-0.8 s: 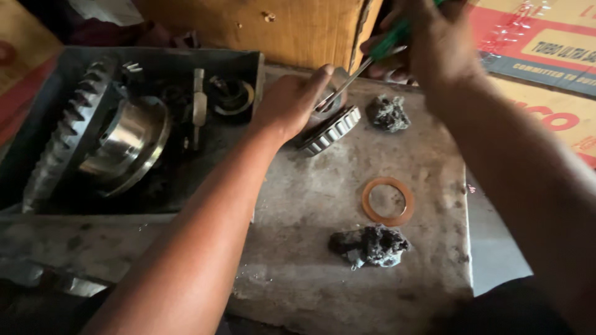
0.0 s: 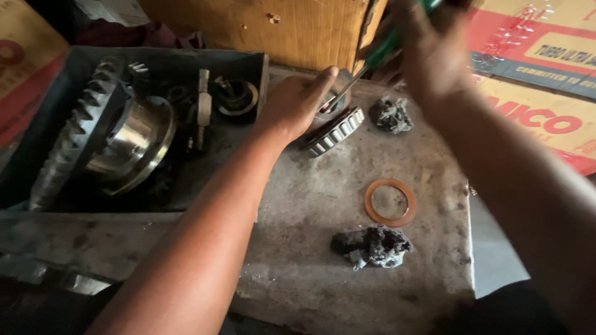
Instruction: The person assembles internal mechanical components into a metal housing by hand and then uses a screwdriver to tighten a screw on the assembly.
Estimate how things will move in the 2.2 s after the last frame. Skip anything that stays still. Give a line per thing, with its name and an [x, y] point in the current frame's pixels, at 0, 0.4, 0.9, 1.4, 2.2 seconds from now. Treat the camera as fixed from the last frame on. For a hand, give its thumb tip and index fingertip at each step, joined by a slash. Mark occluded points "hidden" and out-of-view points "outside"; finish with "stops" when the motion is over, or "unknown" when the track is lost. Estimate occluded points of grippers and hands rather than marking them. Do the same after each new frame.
green-handled screwdriver: [375, 57] [376, 57] [372, 56] [380, 48] [346, 40]
left hand: [333, 72]/[315, 113] [335, 70]/[322, 105] [333, 69]/[313, 111] [335, 70]/[325, 103] [328, 84]/[326, 96]
right hand: outside/[382, 30] outside/[384, 33] outside/[384, 31] outside/[387, 20] [312, 53]/[342, 68]

